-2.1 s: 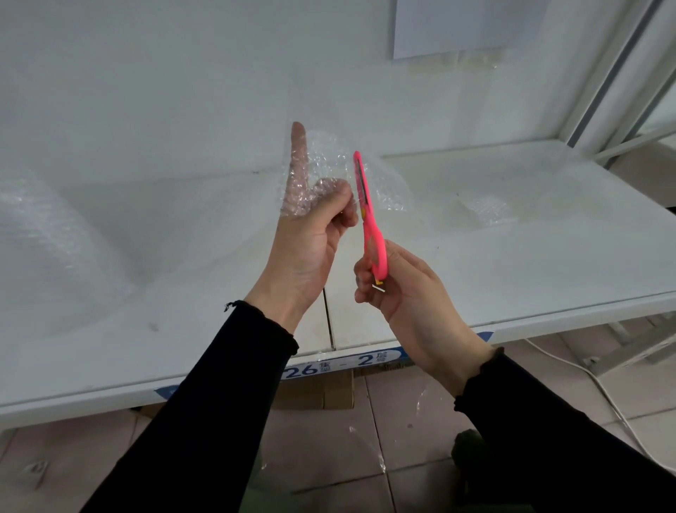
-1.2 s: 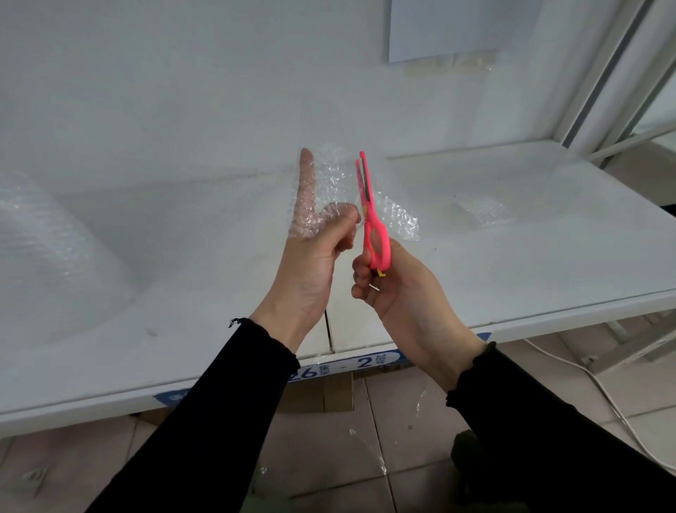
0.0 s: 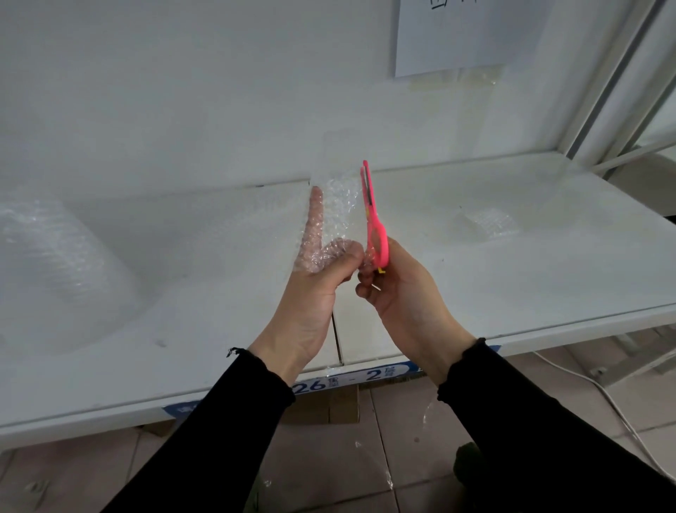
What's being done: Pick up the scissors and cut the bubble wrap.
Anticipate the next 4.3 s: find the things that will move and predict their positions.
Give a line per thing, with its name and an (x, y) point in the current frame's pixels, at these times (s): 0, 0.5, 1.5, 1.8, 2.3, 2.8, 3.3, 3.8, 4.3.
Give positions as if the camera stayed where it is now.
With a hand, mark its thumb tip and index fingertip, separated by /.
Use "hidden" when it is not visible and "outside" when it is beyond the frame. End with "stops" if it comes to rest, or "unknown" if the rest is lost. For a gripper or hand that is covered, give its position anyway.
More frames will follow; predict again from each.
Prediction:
pink scissors: (374, 218) (372, 215) (459, 177) (459, 177) (449, 178) (457, 172) (474, 166) (445, 179) (425, 192)
long bubble wrap sheet on a roll: (303, 224) (280, 235) (313, 205) (312, 210) (311, 208) (315, 210) (319, 214) (316, 225) (302, 239)
small bubble wrap piece: (389, 212) (383, 198) (425, 161) (422, 169) (418, 172) (422, 174) (428, 184) (419, 205) (385, 239)
left hand: (363, 247)/(322, 189) (339, 245)/(334, 252) (366, 159)/(401, 134) (369, 168)/(406, 140) (369, 167)/(407, 135) (376, 172)/(399, 143) (396, 161)/(396, 175) (388, 186)/(388, 197) (365, 197)/(368, 197)
right hand: (370, 242)/(371, 261) (378, 237)/(372, 253) (420, 231)/(420, 248) (413, 230)/(416, 245) (408, 233)/(409, 243) (413, 225)/(408, 234) (415, 223)/(415, 231) (407, 223)/(409, 235) (400, 226)/(401, 238)

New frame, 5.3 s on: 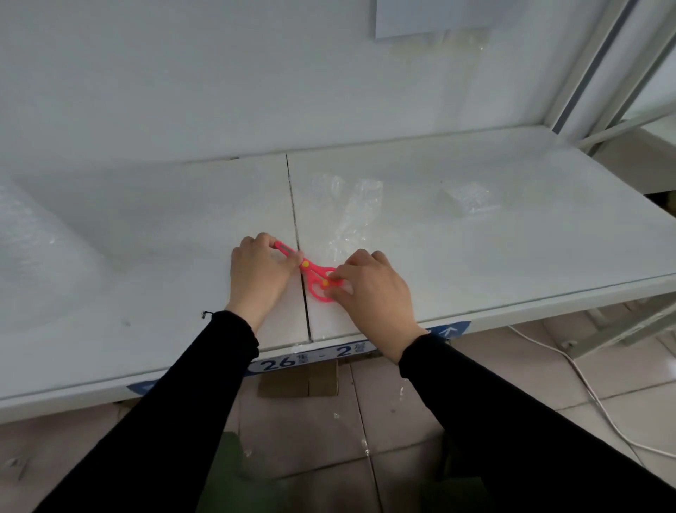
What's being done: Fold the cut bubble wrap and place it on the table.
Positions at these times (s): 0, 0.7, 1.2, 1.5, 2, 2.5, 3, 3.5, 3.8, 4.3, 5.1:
pink scissors: (311, 269) (322, 281) stops
small bubble wrap piece: (357, 215) (360, 199) (334, 204) (303, 188) (320, 208) (325, 206) (342, 165) (329, 183) (309, 214) (336, 222) (343, 210)
left hand: (301, 254)/(279, 250) (378, 242)/(362, 232) (353, 231)/(325, 206) (318, 178)/(285, 170) (310, 223)/(311, 201) (301, 228)/(308, 219) (333, 138)/(343, 149) (292, 148)/(308, 135) (255, 160)/(301, 179) (327, 225)/(343, 202) (348, 235)/(344, 198)
right hand: (325, 281)/(332, 280) (393, 233)/(379, 224) (355, 216)/(381, 196) (317, 226)/(305, 216) (331, 240)/(339, 227) (350, 226)/(345, 223) (365, 180)/(365, 163) (353, 212)/(367, 212) (346, 231)/(342, 238) (372, 209)/(365, 188) (377, 197)/(395, 175)

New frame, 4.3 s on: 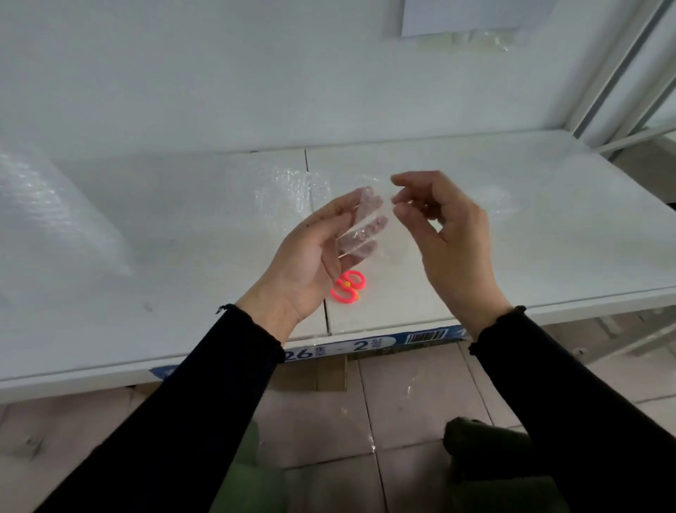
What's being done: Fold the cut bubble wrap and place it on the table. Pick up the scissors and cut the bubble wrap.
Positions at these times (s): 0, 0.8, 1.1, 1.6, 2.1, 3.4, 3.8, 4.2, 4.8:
small bubble wrap piece: (365, 217) (372, 204) (374, 199) (388, 191) (471, 205) (491, 196) (495, 196) (489, 201) (489, 201)
left hand: (353, 220)/(369, 197) (374, 230)/(371, 194) (365, 216)/(356, 181) (386, 233)/(382, 212) (457, 215)/(450, 208) (483, 196)/(474, 176) (495, 206)/(475, 198) (478, 206)/(473, 193) (312, 250)/(312, 232)
right hand: (400, 205)/(394, 184) (405, 194)/(423, 173) (369, 227)/(372, 232) (402, 224)/(409, 226) (489, 236)/(519, 226) (515, 206)/(508, 205) (517, 204)/(505, 204) (520, 207)/(511, 199) (394, 256)/(393, 238)

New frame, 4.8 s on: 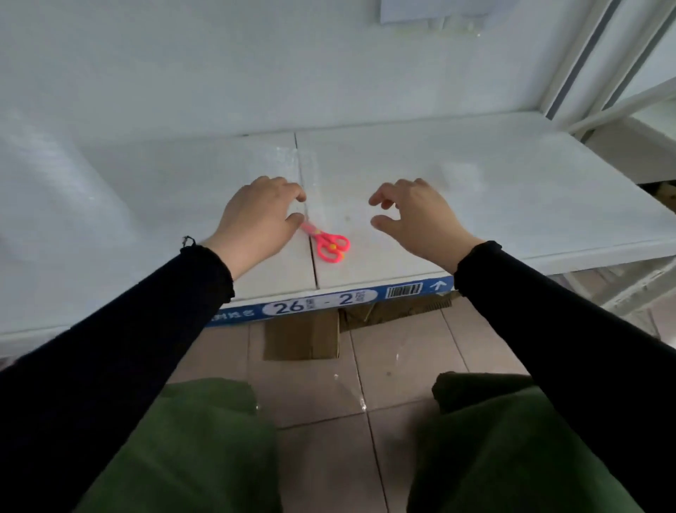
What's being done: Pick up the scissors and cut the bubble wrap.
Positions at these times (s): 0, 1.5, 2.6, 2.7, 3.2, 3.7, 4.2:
pink scissors: (324, 241) (332, 201) (326, 174) (330, 175) (348, 155) (406, 134) (425, 118)
long bubble wrap sheet on a roll: (238, 175) (238, 175) (238, 175) (238, 175) (264, 175) (297, 196) (312, 148)
left hand: (300, 212)/(301, 198) (303, 167)/(284, 165) (298, 215)/(283, 201) (297, 211)/(277, 186) (308, 169)/(307, 184) (325, 185)/(359, 220) (323, 137)/(328, 118)
right hand: (373, 215)/(373, 200) (347, 218)/(352, 214) (312, 186)/(322, 188) (314, 187)/(325, 188) (335, 176)/(345, 174) (391, 161)/(392, 153) (406, 140)/(403, 141)

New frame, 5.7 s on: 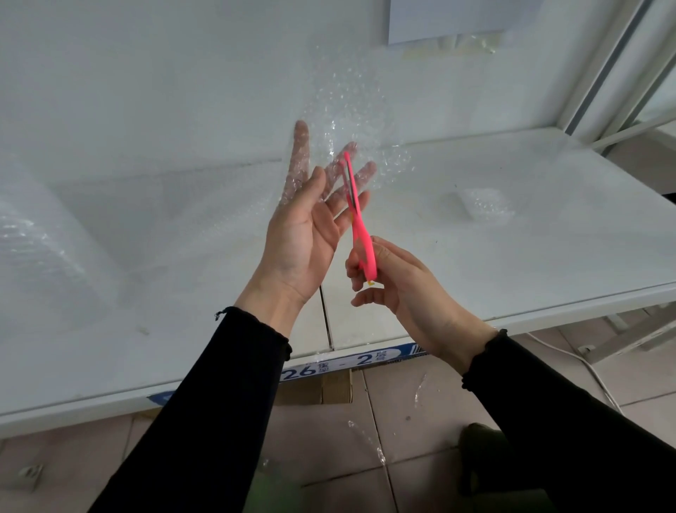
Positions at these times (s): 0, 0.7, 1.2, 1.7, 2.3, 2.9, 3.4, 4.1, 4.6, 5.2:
pink scissors: (358, 220) (359, 219) (365, 217) (372, 210) (381, 201) (381, 206) (399, 205) (404, 195) (406, 188) (410, 184)
long bubble wrap sheet on a roll: (296, 164) (294, 169) (298, 170) (304, 179) (309, 191) (295, 178) (301, 178) (306, 183) (310, 182) (314, 189)
small bubble wrap piece: (382, 153) (380, 158) (388, 160) (391, 169) (392, 166) (388, 147) (390, 145) (402, 155) (407, 155) (417, 159)
left hand: (327, 172)/(312, 129) (337, 185)/(308, 135) (348, 205)/(316, 139) (359, 210)/(329, 144) (366, 224)/(342, 162) (353, 203)/(359, 222) (359, 149)/(358, 142) (362, 145)/(387, 125) (368, 150)/(402, 131) (376, 162)/(410, 144)
right hand: (362, 246)/(348, 268) (361, 245)/(354, 263) (368, 242)/(359, 257) (372, 236)/(364, 248) (381, 225)/(376, 243) (384, 230)/(380, 242) (402, 233)/(399, 248) (406, 218)/(398, 239) (405, 213)/(400, 225) (408, 213)/(402, 223)

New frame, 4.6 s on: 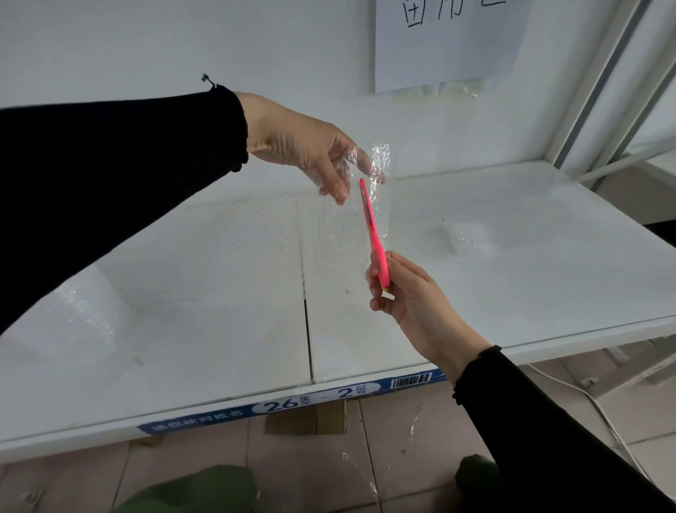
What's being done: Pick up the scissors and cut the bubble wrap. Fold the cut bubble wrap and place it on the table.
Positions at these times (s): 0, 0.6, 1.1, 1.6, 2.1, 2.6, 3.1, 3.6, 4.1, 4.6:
pink scissors: (374, 235) (379, 231) (384, 229) (388, 227) (388, 225) (384, 227) (391, 222) (323, 306) (305, 327) (323, 336)
long bubble wrap sheet on a roll: (290, 227) (294, 234) (296, 234) (297, 239) (300, 245) (297, 251) (242, 247) stops
small bubble wrap piece: (381, 201) (391, 204) (395, 205) (406, 208) (405, 211) (396, 227) (356, 252) stops
left hand: (343, 199)/(374, 182) (349, 210)/(383, 192) (369, 190)/(366, 198) (371, 195)/(370, 208) (375, 201)/(376, 212) (369, 212)/(370, 221) (345, 183)/(337, 155) (314, 296)/(312, 293) (299, 312)/(272, 294) (334, 289)/(345, 258)
right hand: (375, 257)/(368, 269) (378, 257)/(371, 267) (382, 251)/(377, 265) (387, 249)/(381, 263) (386, 246)/(384, 259) (382, 247)/(379, 258) (389, 242)/(390, 257) (334, 313)/(353, 314) (318, 333)/(334, 328) (369, 289)/(372, 275)

